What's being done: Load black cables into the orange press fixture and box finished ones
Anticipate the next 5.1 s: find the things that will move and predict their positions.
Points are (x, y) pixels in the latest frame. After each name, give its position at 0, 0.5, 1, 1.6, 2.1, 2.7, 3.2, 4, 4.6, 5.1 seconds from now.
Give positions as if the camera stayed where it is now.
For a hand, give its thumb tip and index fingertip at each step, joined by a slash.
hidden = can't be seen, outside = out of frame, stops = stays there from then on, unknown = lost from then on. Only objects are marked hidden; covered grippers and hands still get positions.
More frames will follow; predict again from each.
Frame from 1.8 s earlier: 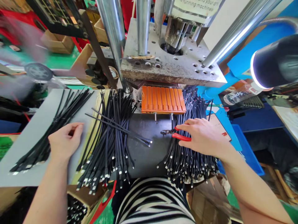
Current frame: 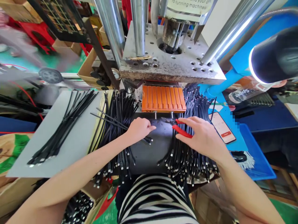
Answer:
red-handled cutters: (178, 127) (158, 88) (159, 89) (161, 90) (163, 91) (174, 89) (170, 85) (206, 117) (218, 121) (219, 123)
left hand: (154, 127)/(149, 131) (139, 125)/(144, 125) (104, 117)/(107, 113) (103, 117)/(106, 114) (102, 117)/(105, 113) (102, 117)/(105, 113) (102, 117)/(105, 114) (171, 88)/(171, 94) (175, 88)/(176, 89) (167, 85)/(167, 88)
right hand: (177, 132)/(177, 120) (160, 92)/(163, 89) unknown

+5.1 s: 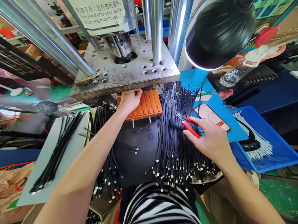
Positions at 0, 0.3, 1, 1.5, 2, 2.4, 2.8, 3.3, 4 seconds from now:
red-handled cutters: (187, 123) (188, 124) (190, 124) (200, 111) (195, 95) (195, 95) (192, 97) (194, 98) (194, 98)
pair of black cables: (123, 146) (123, 146) (123, 146) (123, 146) (123, 146) (123, 146) (123, 146) (103, 140) (91, 135)
left hand: (139, 92)/(141, 94) (141, 92)/(145, 89) (143, 90)/(146, 87) (143, 91)/(146, 88) (143, 87)/(144, 86) (144, 98)/(146, 98) (138, 149)/(137, 151) (77, 167)/(89, 163) (89, 143)/(96, 139)
right hand: (185, 130)/(188, 118) (186, 130)/(190, 119) (188, 130)/(191, 120) (197, 115)/(200, 106) (192, 98)/(196, 91) (191, 98)/(192, 92) (187, 101)/(188, 97) (114, 148)/(118, 145) (112, 164)/(123, 159)

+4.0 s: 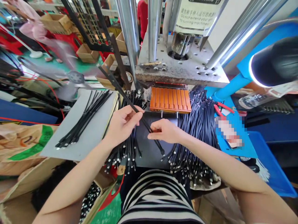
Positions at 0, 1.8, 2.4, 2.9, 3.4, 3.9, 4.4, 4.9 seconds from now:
pair of black cables: (135, 110) (162, 93) stops
pair of black cables: hidden hidden hidden (198, 87) (190, 66) (170, 93) (166, 99) (168, 97)
right hand: (147, 139)/(156, 138) (175, 97)/(175, 96) (194, 111)/(194, 113) (177, 102)/(177, 108) (165, 105)/(165, 109) (167, 91)/(166, 96) (171, 91)/(169, 93) (186, 100)/(185, 100)

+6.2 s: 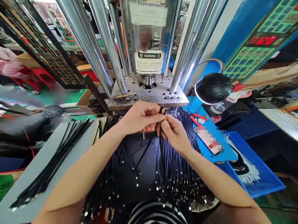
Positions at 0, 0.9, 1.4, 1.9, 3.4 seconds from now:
pair of black cables: (159, 126) (162, 120) (156, 117) (154, 120) (155, 123)
left hand: (166, 116)/(161, 121) (158, 123)/(158, 119) (156, 128)/(159, 119) (157, 104)/(155, 101) (180, 100)/(171, 105)
right hand: (160, 123)/(159, 129) (154, 109)/(156, 114) (157, 111)/(156, 110) (157, 114)/(156, 113) (160, 138)/(159, 140)

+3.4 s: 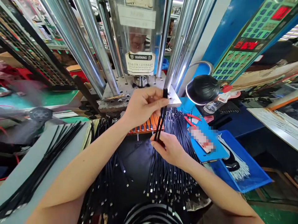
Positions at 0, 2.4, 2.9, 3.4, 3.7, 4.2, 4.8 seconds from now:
pair of black cables: (161, 118) (157, 123) stops
pair of black cables: hidden hidden hidden hidden hidden (154, 155) (121, 136)
right hand: (153, 140)/(152, 141) (186, 202)/(186, 201) unknown

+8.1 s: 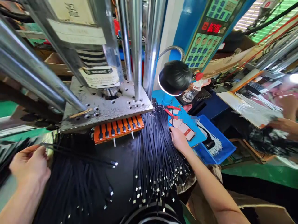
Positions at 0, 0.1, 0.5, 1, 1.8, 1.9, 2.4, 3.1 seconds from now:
pair of black cables: hidden (79, 155) (83, 160) (86, 161) (97, 164) (97, 164) (97, 164) (81, 159)
bunch of molded black cables: hidden hidden hidden hidden (123, 121) (122, 122) (148, 138) outside
right hand: (172, 132)/(168, 129) (172, 132)/(168, 129) (175, 136)/(174, 135) (159, 131)/(157, 129) unknown

